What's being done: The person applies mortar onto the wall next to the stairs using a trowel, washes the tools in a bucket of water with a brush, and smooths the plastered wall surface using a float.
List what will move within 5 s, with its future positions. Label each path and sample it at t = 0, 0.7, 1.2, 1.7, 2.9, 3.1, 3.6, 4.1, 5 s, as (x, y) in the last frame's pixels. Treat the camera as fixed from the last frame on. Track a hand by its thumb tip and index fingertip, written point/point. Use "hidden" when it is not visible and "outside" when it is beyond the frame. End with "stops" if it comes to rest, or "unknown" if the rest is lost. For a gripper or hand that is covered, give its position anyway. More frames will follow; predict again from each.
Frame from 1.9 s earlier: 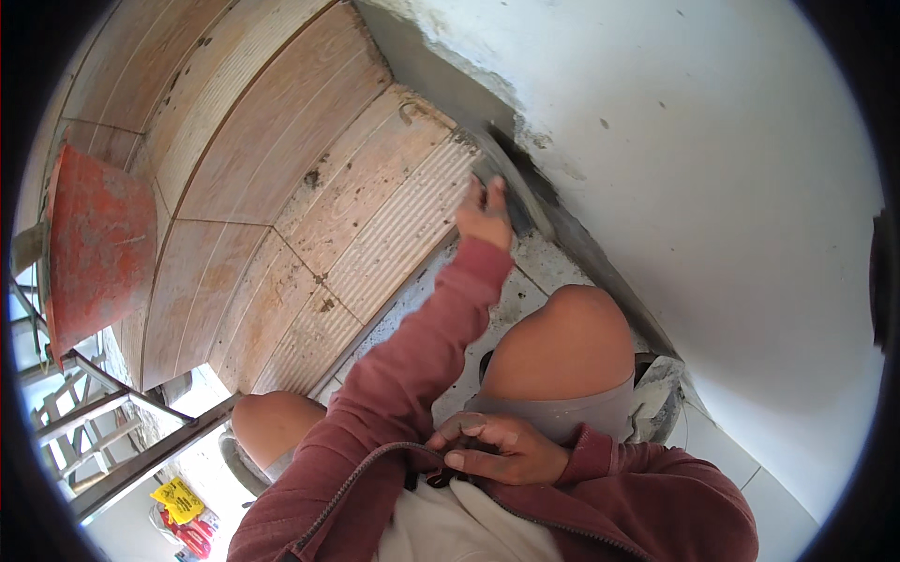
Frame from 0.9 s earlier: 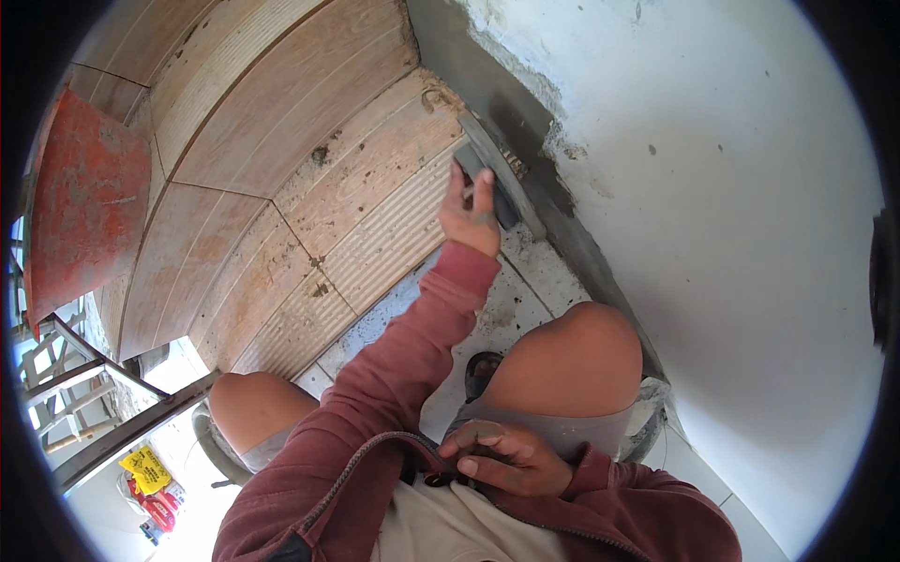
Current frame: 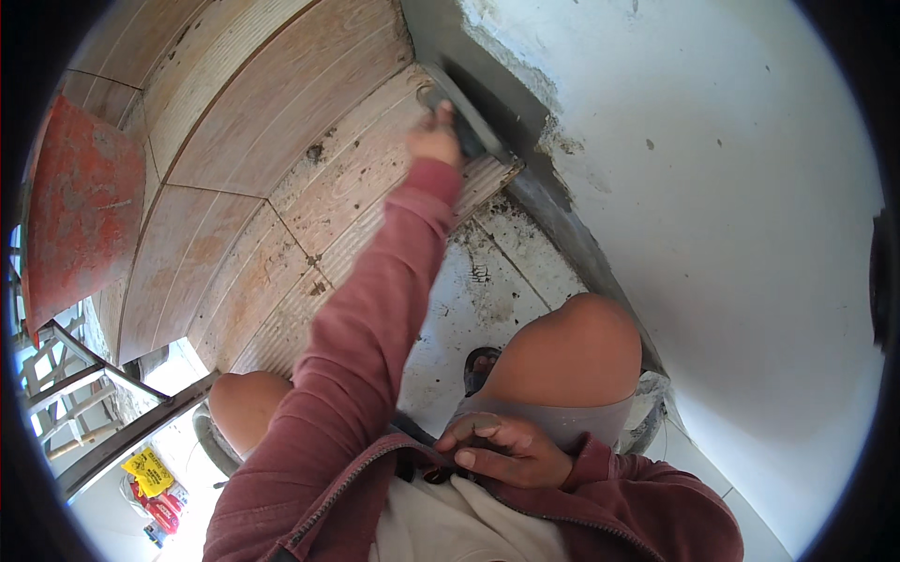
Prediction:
grey plastering float: (463, 115) (503, 125) (555, 146) (508, 96) (476, 85) (533, 146) (460, 64) (490, 102) (458, 14)
left hand: (444, 100)/(452, 110) (494, 124)/(469, 116) (540, 143)/(508, 136) (491, 95)/(468, 94) (459, 80)/(442, 82) (521, 139)/(485, 126) (461, 75)/(444, 74) (477, 100)/(443, 93) (454, 15)/(400, 7)
right hand: (461, 459)/(440, 454) (467, 464)/(447, 459) (482, 457)/(462, 451) (485, 468)/(463, 462) (489, 475)/(465, 468) (486, 468)/(462, 459) (492, 465)/(471, 456) (485, 455)/(462, 446) (489, 463)/(466, 447)

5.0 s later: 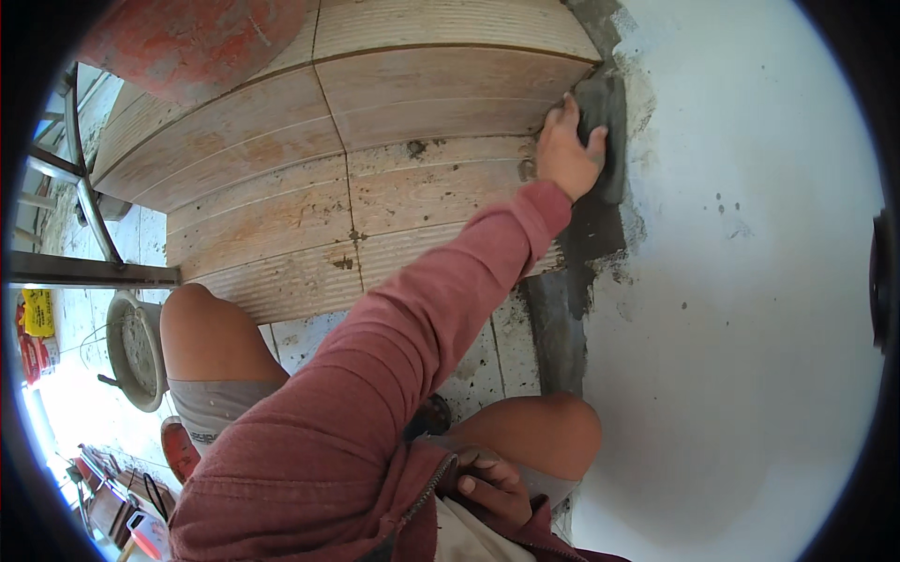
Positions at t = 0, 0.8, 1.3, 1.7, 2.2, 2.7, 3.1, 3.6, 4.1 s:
grey plastering float: (602, 135) (603, 127) (591, 140) (608, 261) (526, 415) (585, 176) (574, 164) (563, 161) (576, 171)
left hand: (600, 134)/(567, 97) (600, 121)/(569, 97) (578, 126)/(557, 110) (591, 253)/(580, 179) (508, 380)/(550, 329) (329, 200)/(328, 177) (328, 204)/(327, 180) stops
right hand: (463, 489)/(450, 469) (458, 485)/(442, 468) (459, 486)/(442, 470) (476, 449)/(455, 429) (528, 408)/(474, 403) (605, 205)/(591, 162) (579, 178)/(565, 173) (581, 169)/(561, 162) (593, 178)/(570, 171)

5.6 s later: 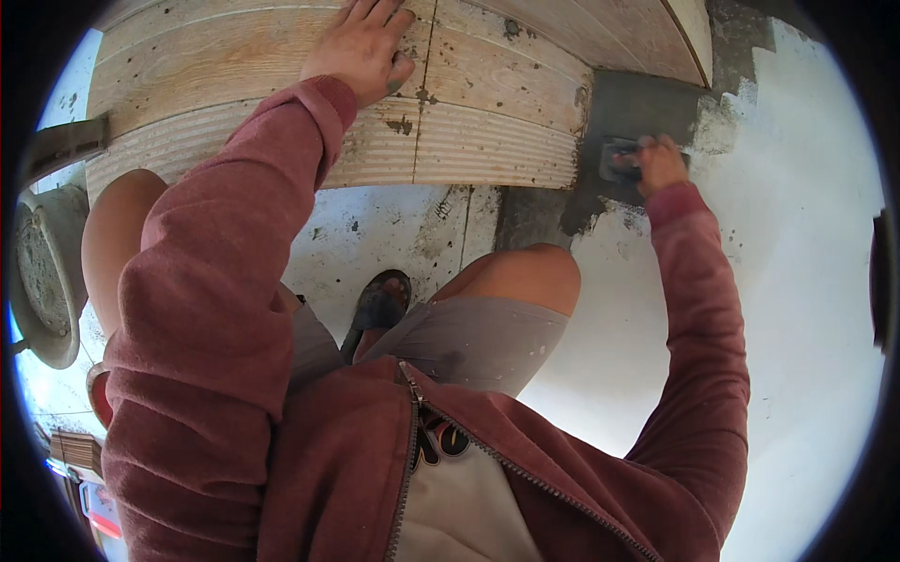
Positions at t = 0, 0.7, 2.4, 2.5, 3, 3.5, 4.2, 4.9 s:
grey plastering float: (630, 160) (620, 131) (603, 214) (608, 189) (614, 143) (630, 115) (645, 122) (638, 142)
right hand: (646, 173)/(621, 163) (643, 139)/(617, 121) (602, 210)/(604, 186) (618, 203)/(614, 176) (628, 156)/(614, 147) (646, 136)/(625, 118) (660, 146)/(637, 126) (646, 134)/(629, 127)

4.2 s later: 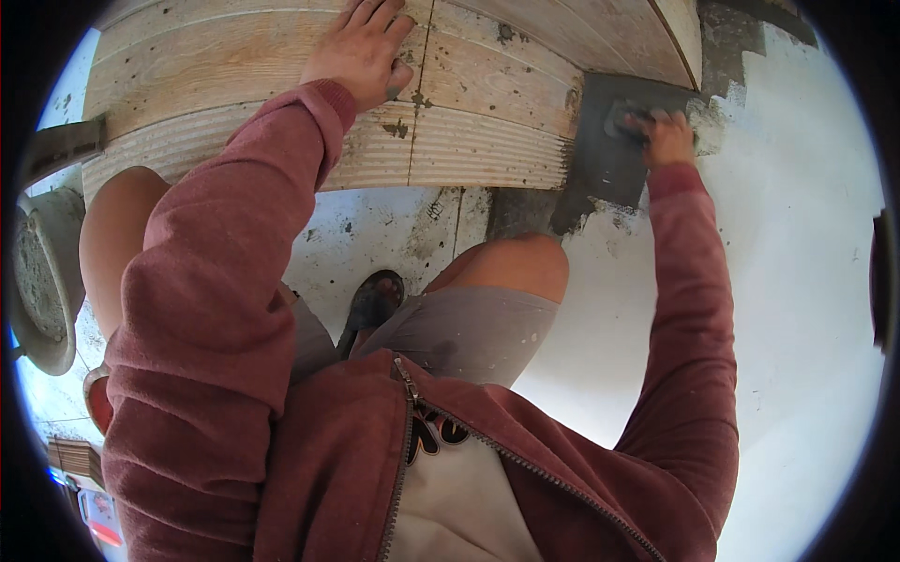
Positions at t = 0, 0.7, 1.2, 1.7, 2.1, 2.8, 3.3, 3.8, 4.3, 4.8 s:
grey plastering float: (633, 124) (626, 143) (656, 120) (618, 171) (608, 195) (617, 193) (664, 132) (573, 238) (498, 220) (398, 354)
right hand: (647, 147)/(624, 127) (633, 136)/(616, 128) (664, 140)/(650, 128) (632, 154)/(627, 153) (611, 200)/(609, 197) (605, 192)/(607, 193) (657, 138)/(658, 139) (592, 266)/(597, 215) (523, 235)/(507, 196) (415, 359)/(405, 339)

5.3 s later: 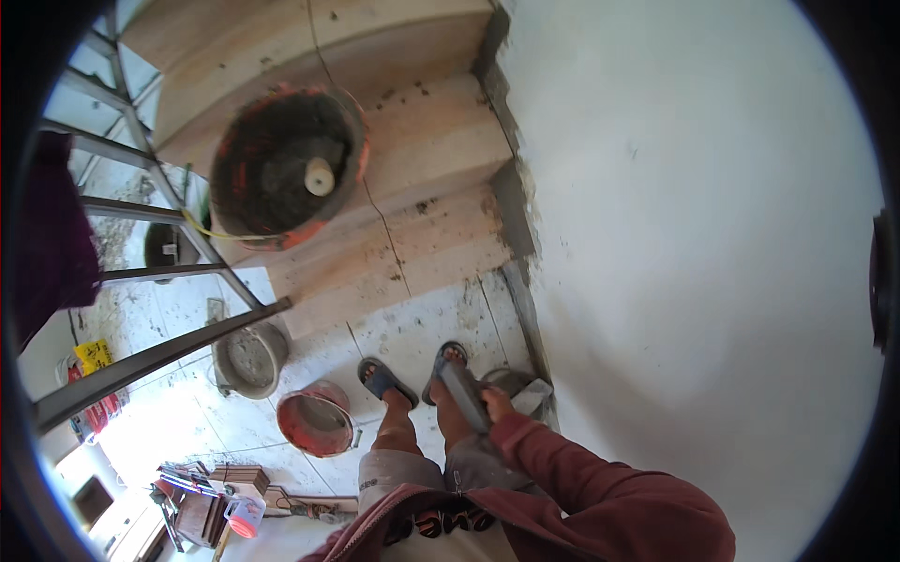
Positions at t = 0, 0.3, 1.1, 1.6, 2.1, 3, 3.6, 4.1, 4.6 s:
grey plastering float: (467, 395) (526, 404) (383, 353) (154, 242) (210, 145) (382, 48) (315, 31) (300, 54) (291, 102)
red mortar bucket with trowel: (288, 166) (288, 166) (288, 166) (288, 166) (288, 166) (227, 162) (148, 36) (162, 45) (162, 45)
left hand: (340, 471)/(333, 462) (347, 468)/(340, 456) (325, 407)/(327, 402) (195, 215)/(194, 210) (201, 170)/(231, 165) (107, 66)/(132, 61) unknown
right hand: (478, 400)/(476, 397) (537, 404)/(537, 398) (405, 355)/(392, 326) (172, 255)/(170, 192) (259, 133)/(238, 88) (422, 42)/(405, 26) (345, 25)/(353, 29) (335, 42)/(337, 44) (305, 94)/(302, 94)

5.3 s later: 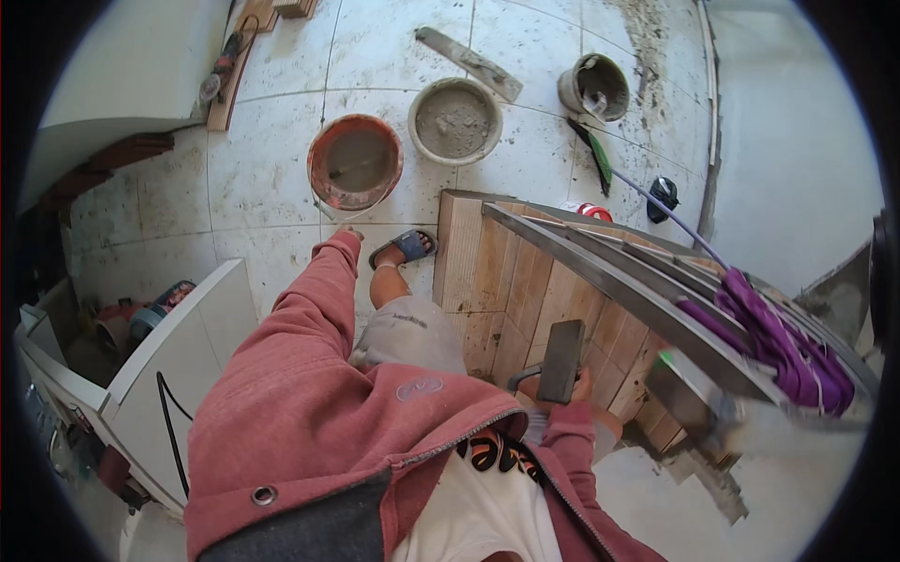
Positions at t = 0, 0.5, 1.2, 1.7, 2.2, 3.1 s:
grey plastering float: (561, 361) (554, 389) (551, 362) (631, 401) (613, 383) (618, 410)
red water bucket: (354, 164) (354, 164) (330, 172) (394, 204) (472, 292) (600, 359)
left hand: (363, 240)/(352, 233) (340, 224)/(350, 235) (323, 200)/(313, 199) (405, 158)/(400, 170) (477, 291)/(464, 284) (639, 375)/(633, 370)
right hand: (584, 365)/(572, 361) (572, 394)/(568, 399) (561, 371)/(561, 368) (633, 414)/(628, 407) (620, 395)/(608, 389) (624, 423)/(611, 417)

